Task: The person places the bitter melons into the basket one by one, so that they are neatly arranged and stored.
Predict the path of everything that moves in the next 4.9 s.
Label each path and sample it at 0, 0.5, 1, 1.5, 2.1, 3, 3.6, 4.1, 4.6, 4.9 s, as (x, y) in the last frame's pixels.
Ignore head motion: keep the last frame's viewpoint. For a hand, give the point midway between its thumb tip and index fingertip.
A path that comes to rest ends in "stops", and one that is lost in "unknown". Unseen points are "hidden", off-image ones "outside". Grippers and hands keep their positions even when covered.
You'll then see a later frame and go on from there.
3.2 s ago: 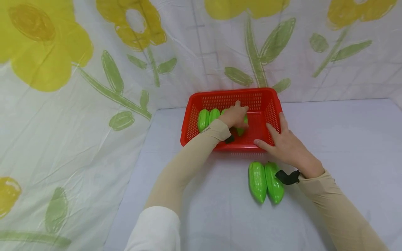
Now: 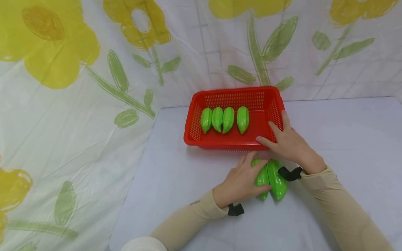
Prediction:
green bitter melon: (261, 179) (262, 179) (262, 179) (262, 178) (264, 172) (265, 134) (265, 120) (264, 114) (260, 114) (258, 119)
left hand: (267, 175) (268, 175) (267, 177) (266, 177) (271, 171) (273, 132) (272, 116) (269, 110) (265, 111) (263, 116)

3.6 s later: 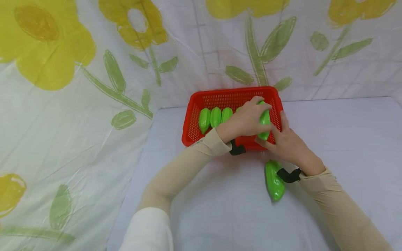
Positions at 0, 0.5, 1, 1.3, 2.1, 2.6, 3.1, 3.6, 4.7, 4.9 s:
green bitter melon: (264, 121) (262, 115) (258, 115) (256, 119) (250, 125) (250, 126) (250, 125) (250, 124) (249, 120) (249, 120)
left hand: (270, 117) (267, 111) (263, 111) (262, 116) (255, 123) (257, 122) (257, 121) (259, 117) (259, 137) (264, 153)

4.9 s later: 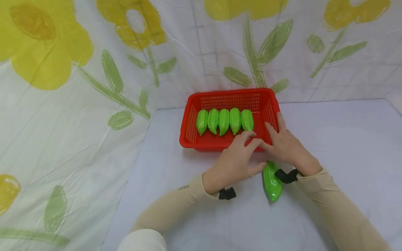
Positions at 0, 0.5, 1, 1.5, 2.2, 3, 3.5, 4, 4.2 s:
green bitter melon: (272, 181) (272, 181) (273, 181) (274, 181) (271, 180) (267, 180) (264, 172) (258, 153) (257, 144)
left hand: (262, 154) (268, 174) (277, 179) (279, 182) (275, 184) (272, 184) (269, 174) (264, 155) (262, 145)

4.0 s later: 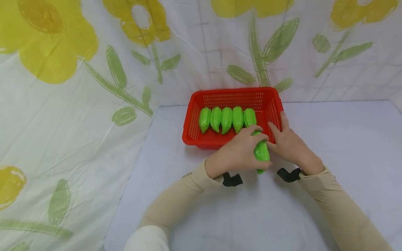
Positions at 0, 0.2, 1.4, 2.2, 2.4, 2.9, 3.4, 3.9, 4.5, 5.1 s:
green bitter melon: (261, 151) (260, 142) (264, 111) (263, 114) (264, 115) stops
left hand: (267, 154) (265, 144) (268, 108) (268, 112) (269, 114) (271, 116) (270, 117) (269, 119) (269, 117) (267, 113)

